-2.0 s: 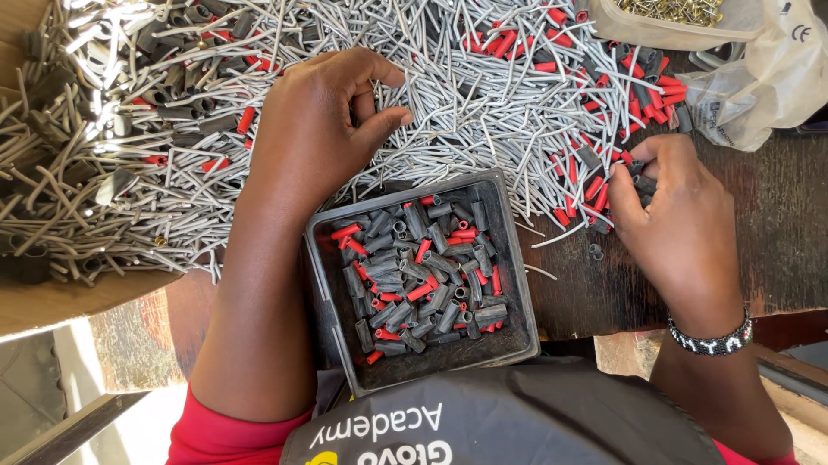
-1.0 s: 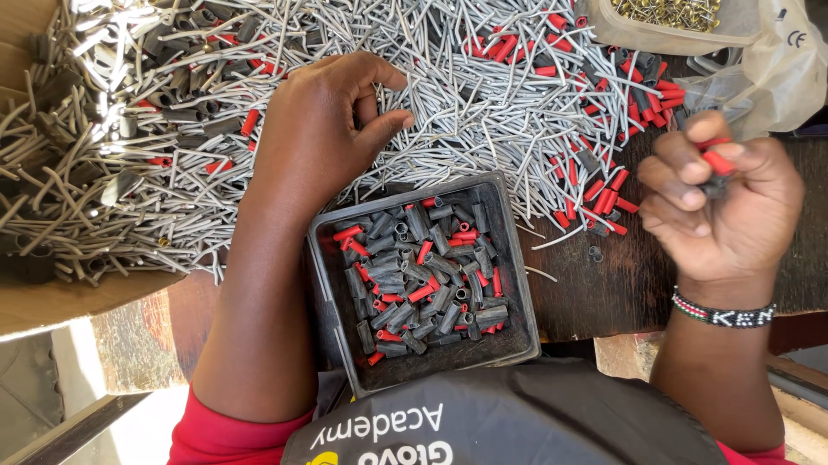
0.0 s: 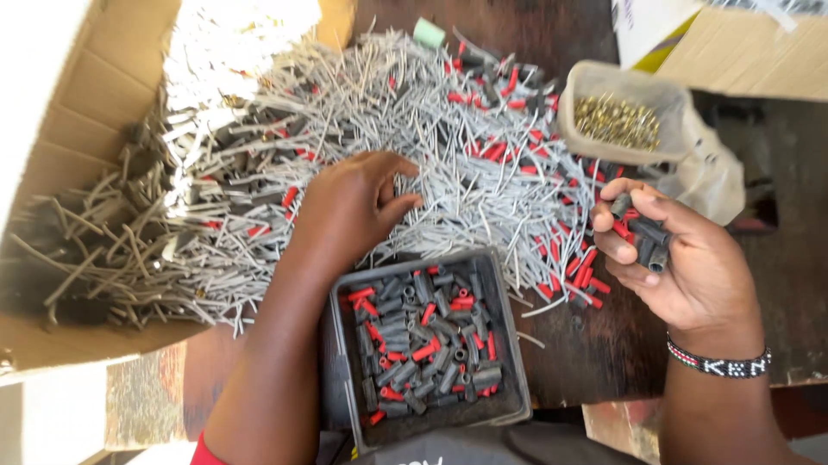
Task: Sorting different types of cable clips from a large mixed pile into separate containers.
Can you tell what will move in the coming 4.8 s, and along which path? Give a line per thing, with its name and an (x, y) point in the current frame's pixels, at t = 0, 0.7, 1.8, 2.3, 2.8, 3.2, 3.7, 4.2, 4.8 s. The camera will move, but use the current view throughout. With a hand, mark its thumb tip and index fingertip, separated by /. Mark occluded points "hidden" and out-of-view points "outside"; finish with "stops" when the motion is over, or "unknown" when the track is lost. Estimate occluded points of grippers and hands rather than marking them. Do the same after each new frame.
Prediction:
handful of grey and red sleeves: (642, 234) (418, 338) hidden hidden hidden hidden hidden hidden hidden
handful of red sleeves: hidden hidden hidden hidden (579, 284) (614, 275) (659, 263) (650, 253) (643, 277)
right hand: (641, 203)/(612, 194) (468, 304)/(432, 292) (560, 294)/(558, 297) (574, 278)/(566, 274) (556, 285)/(560, 276) (633, 250)/(634, 247) (616, 257)/(620, 244) (647, 246)/(647, 246) (620, 267)/(626, 265)

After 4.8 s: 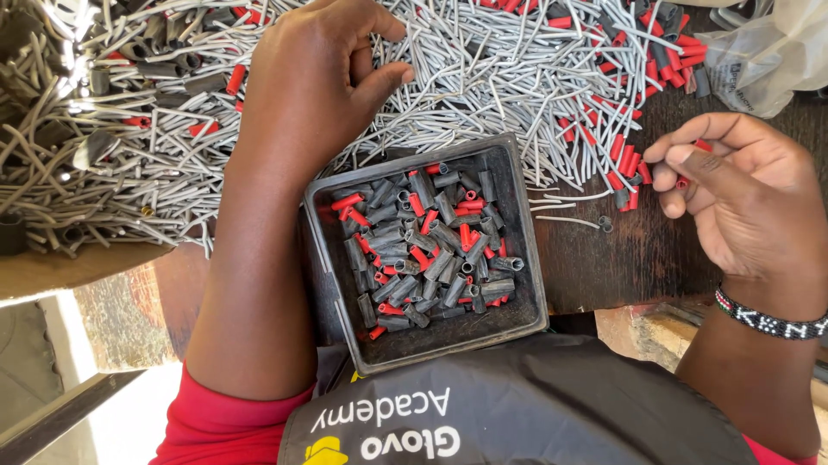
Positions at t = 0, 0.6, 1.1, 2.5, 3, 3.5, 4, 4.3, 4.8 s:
handful of red sleeves: (693, 163) (662, 156) (561, 197) (424, 260) hidden hidden hidden hidden hidden
left hand: (408, 72)/(399, 41) (407, 72)/(395, 42) (413, 74)/(396, 41) (388, 52)/(375, 35) outside (349, 31)/(330, 11) outside outside outside
right hand: (670, 151)/(678, 147) (626, 160)/(619, 148) (561, 229)/(536, 173) (635, 153)/(636, 141) (624, 102)/(611, 96) outside outside outside outside

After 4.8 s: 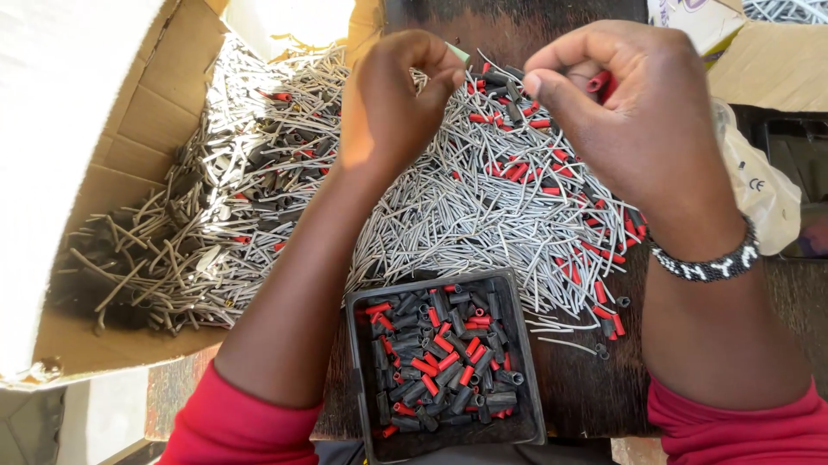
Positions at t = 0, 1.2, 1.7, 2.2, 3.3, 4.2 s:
handful of red sleeves: (600, 85) (725, 66) (693, 70) (681, 73) (609, 101) hidden
left hand: (457, 72)/(451, 87) (387, 115)/(406, 108) (402, 95)/(410, 99) (378, 100)/(391, 97) (504, 123)/(504, 135) (481, 164)/(481, 138)
right hand: (535, 77)/(527, 84) (671, 85)/(667, 84) (637, 84)/(636, 94) (626, 86)/(623, 89) (526, 97)/(530, 113) (685, 91)/(681, 106)

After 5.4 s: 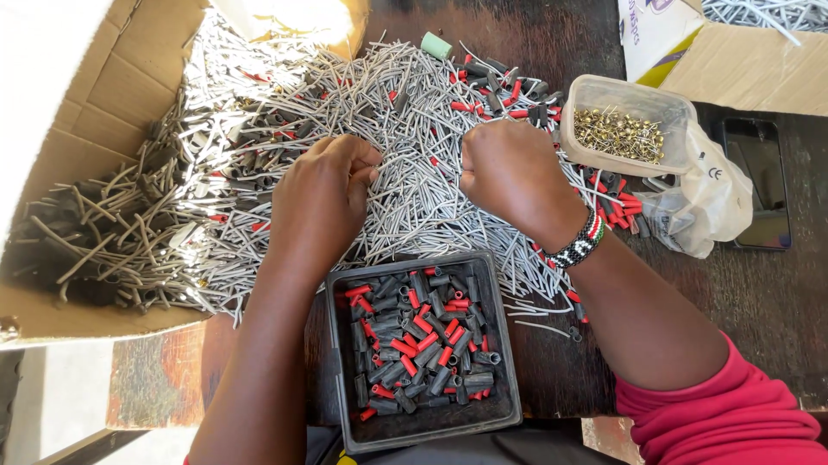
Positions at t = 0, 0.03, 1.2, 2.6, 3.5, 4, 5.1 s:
handful of red sleeves: hidden hidden hidden (551, 119) hidden hidden (541, 154)
left hand: (370, 171)/(376, 165) (370, 172)/(376, 166) (383, 177)/(383, 161) (458, 156)/(463, 142) (432, 229)/(433, 225) (444, 286)/(435, 255) (417, 252)/(411, 229)
right hand: (475, 167)/(484, 176) (476, 166)/(484, 176) (522, 142)/(504, 152) (502, 158)/(509, 138) (490, 165)/(493, 168) (489, 135)/(492, 143) (515, 178)/(526, 190)

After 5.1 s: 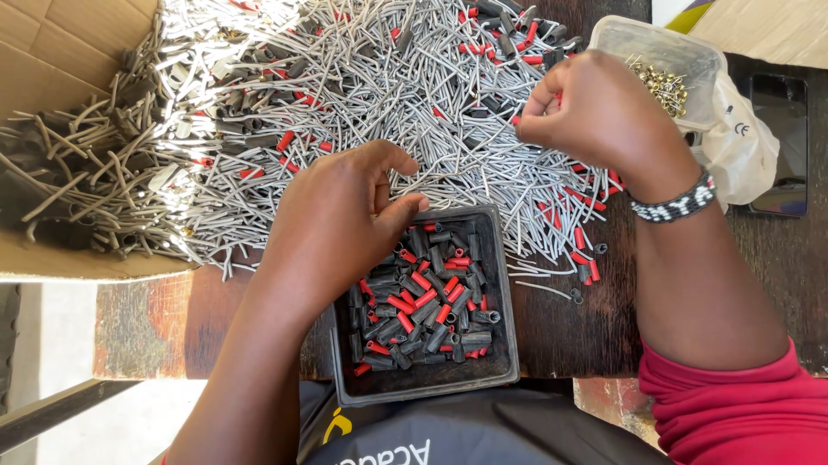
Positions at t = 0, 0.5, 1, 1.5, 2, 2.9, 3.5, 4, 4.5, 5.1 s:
handful of red sleeves: (556, 101) (459, 229) (429, 282) hidden hidden hidden hidden hidden hidden hidden
left hand: (417, 203)/(412, 178) (413, 174)/(437, 157) (369, 207)/(400, 169) (293, 145)/(309, 137) (321, 163)/(332, 138) (392, 191)/(397, 193) (412, 205)/(410, 192) (410, 176)/(412, 167) (410, 175)/(414, 168) (405, 172)/(412, 161)
right hand: (525, 129)/(536, 143) (444, 244)/(447, 250) (498, 162)/(479, 144) (451, 116)/(422, 106) (459, 127)/(435, 99) (455, 137)/(443, 127) (461, 102)/(471, 96) (464, 135)/(451, 140) (479, 143)/(457, 148) (482, 147)/(470, 147)

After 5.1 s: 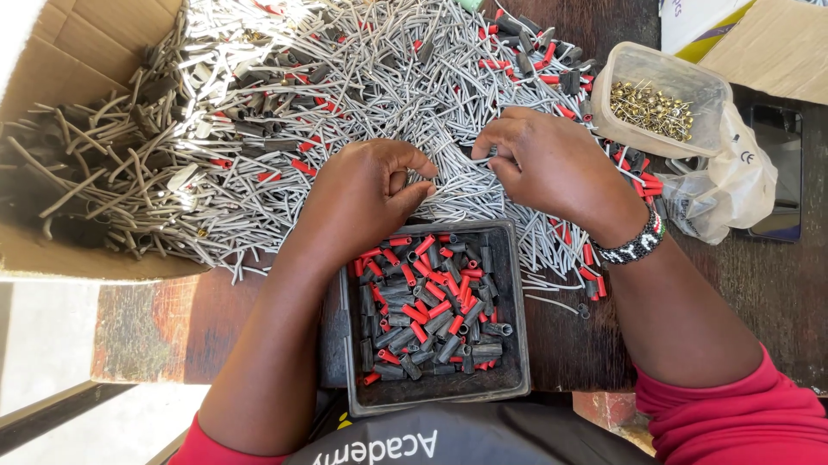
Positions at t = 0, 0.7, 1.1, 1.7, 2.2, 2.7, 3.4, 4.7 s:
dark grey sleeve: hidden (476, 153) (486, 154) (502, 156) (463, 151) (453, 236) hidden hidden
short grey wire piece: hidden (498, 171) (494, 159) (500, 139) hidden hidden hidden hidden
left hand: (425, 184)/(432, 173) (425, 189)/(430, 181) (424, 191)/(426, 183) (428, 195)/(429, 186) (464, 175)/(457, 174) (441, 249)/(452, 232) (414, 238)/(420, 219) (328, 122)/(332, 126)
right hand: (499, 162)/(486, 162) (508, 165)/(499, 167) (514, 149)/(496, 153) (499, 142)/(497, 144) (477, 133)/(477, 132) (483, 155)/(486, 147) (510, 152)/(505, 161) (480, 202)/(486, 211)

